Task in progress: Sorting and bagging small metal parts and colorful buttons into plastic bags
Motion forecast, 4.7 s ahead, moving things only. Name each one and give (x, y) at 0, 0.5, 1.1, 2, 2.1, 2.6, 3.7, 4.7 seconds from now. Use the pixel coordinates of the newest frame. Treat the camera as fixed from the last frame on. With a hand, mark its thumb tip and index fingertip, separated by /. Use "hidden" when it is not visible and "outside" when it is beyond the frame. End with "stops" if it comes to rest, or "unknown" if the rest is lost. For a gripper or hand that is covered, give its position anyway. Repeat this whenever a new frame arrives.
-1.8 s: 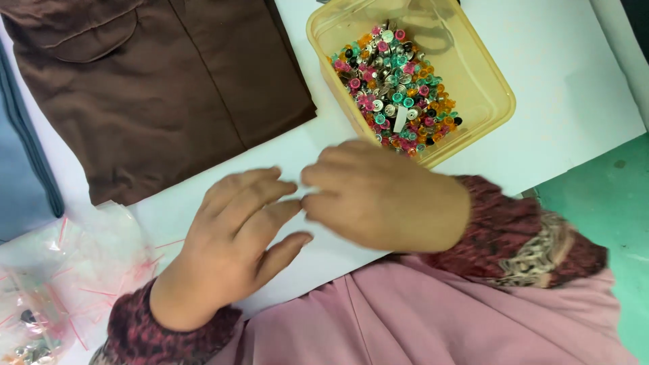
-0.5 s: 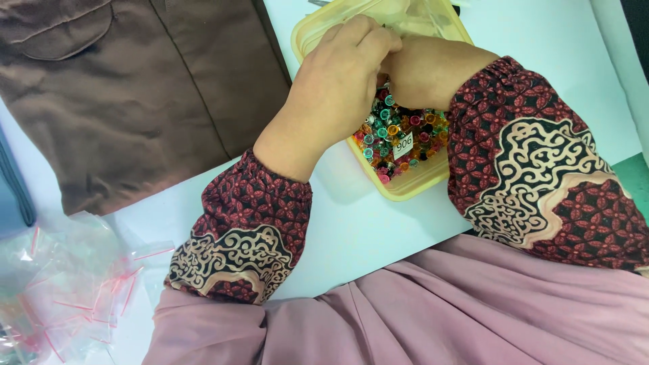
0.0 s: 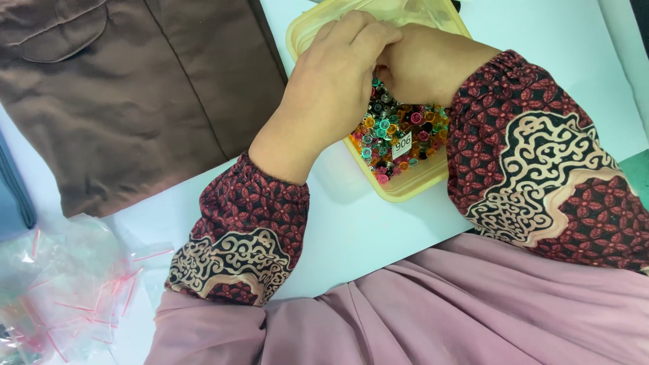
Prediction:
left hand: (364, 65)/(396, 37) (358, 61)/(380, 57) (360, 65)/(384, 55) (367, 61)/(396, 34) (370, 57)/(387, 45) (378, 58)/(390, 47) (234, 233)/(231, 235) (360, 42)/(378, 44)
right hand: (384, 71)/(384, 76) (386, 79)/(382, 75) (388, 74)/(389, 65) (397, 47)/(383, 52) (400, 43)/(383, 51) (412, 65)/(407, 69) (251, 227)/(247, 230) (373, 35)/(373, 41)

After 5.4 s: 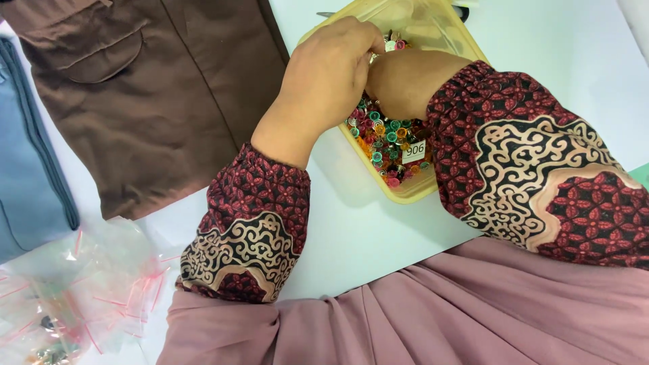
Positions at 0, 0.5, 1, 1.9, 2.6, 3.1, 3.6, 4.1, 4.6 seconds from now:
brown-faced metal button: hidden hidden hidden hidden hidden hidden (294, 203) (239, 199) (245, 197)
round silver metal button: hidden hidden hidden hidden hidden hidden (182, 222) (228, 213) (225, 207)
left hand: (357, 54)/(378, 50) (349, 52)/(362, 44) (364, 58)/(372, 30) (355, 61)/(363, 52) (353, 68)/(362, 58) (338, 54)/(347, 49) (196, 211)/(184, 215) (226, 210)/(224, 212) (209, 208)/(213, 204)
right hand: (396, 95)/(394, 100) (385, 52)/(384, 56) (377, 39)/(374, 47) (385, 56)/(386, 59) (393, 83)/(409, 80) unknown

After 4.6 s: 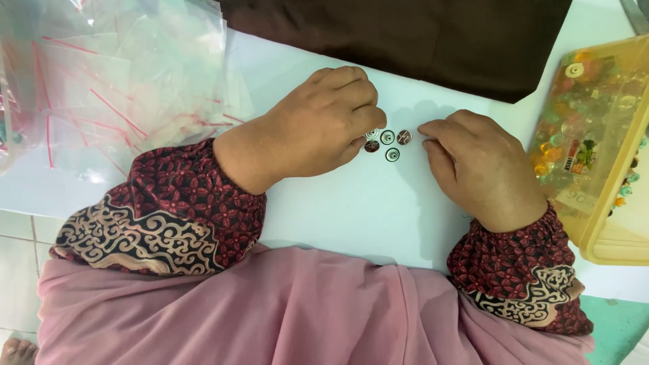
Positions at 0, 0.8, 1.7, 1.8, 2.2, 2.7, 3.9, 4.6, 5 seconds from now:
left hand: (363, 121)/(374, 122) (369, 125)/(388, 131) (503, 210)/(519, 189) (618, 230)/(636, 210) outside outside outside outside unknown
right hand: (430, 141)/(421, 126) (409, 145)/(404, 132) (566, 250)/(574, 236) outside outside (626, 129)/(623, 114) outside (568, 150)/(592, 162) (602, 127)/(613, 125)

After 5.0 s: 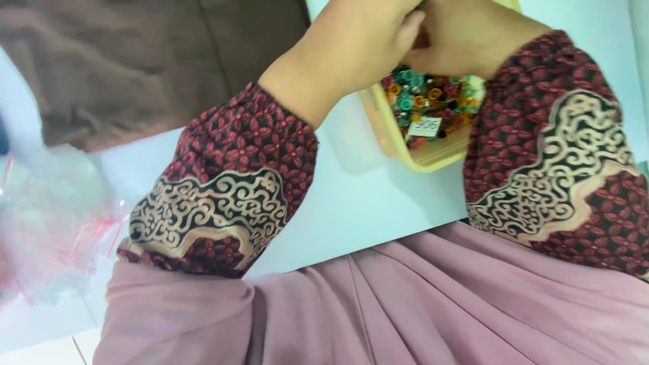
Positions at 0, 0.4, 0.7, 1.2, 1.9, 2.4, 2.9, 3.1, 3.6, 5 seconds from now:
small clear zip bag: hidden hidden hidden hidden hidden hidden outside outside outside (17, 126)
round silver metal button: hidden (433, 100) (225, 161) (239, 162) (241, 168) stops
dark brown metal button: (324, 81) (185, 177) hidden hidden hidden hidden hidden hidden hidden (200, 177)
right hand: (410, 53)/(420, 45) (420, 108)/(429, 86) (218, 165)/(221, 157) (238, 164)/(232, 156) (245, 152)/(234, 151) (188, 201)/(177, 199) (33, 242)/(12, 243) outside outside (96, 125)/(88, 108)

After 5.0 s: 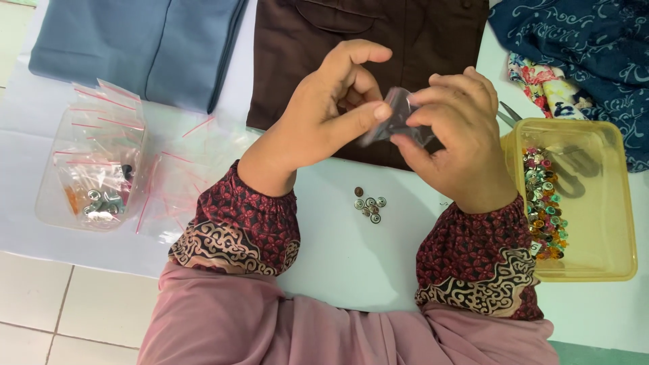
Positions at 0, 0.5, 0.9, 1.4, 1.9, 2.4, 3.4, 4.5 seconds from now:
small clear zip bag: (398, 117) (363, 134) (357, 121) (401, 97) (393, 113) (392, 116) (400, 119) (409, 102)
left hand: (386, 109)/(386, 59) (377, 95)/(376, 75) (370, 84)/(370, 68) (382, 85)/(386, 65) (395, 101)/(383, 105) (402, 117)/(375, 116) (385, 115)/(375, 118) (382, 95)/(382, 65)
right hand: (395, 133)/(413, 124) (366, 145)/(364, 122) (370, 123)/(367, 118) (416, 96)/(407, 97) (426, 99)/(426, 80) (409, 114)/(407, 112) (417, 117)/(414, 113) (447, 100)/(439, 117)

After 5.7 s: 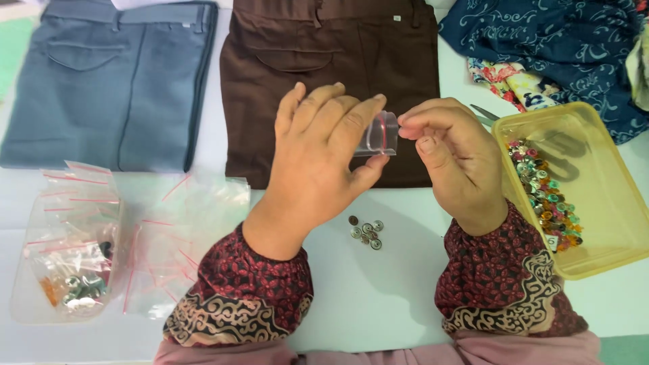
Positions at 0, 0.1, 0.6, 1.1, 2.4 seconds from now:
small clear zip bag: (373, 135) (367, 134) (355, 177) (350, 178) (343, 167)
round silver metal button: (378, 225) (378, 225) (378, 225) (378, 225) (380, 180)
dark brown metal button: (353, 220) (353, 220) (348, 221) (372, 180) hidden
left hand: (384, 149)/(379, 100) (376, 151)/(370, 98) (352, 196)/(362, 158) (350, 198)/(364, 174) (344, 193)/(363, 150)
right hand: (420, 137)/(405, 128) (405, 149)/(398, 143) (354, 225)/(351, 218) (378, 174)/(375, 177) (386, 176)/(385, 178)

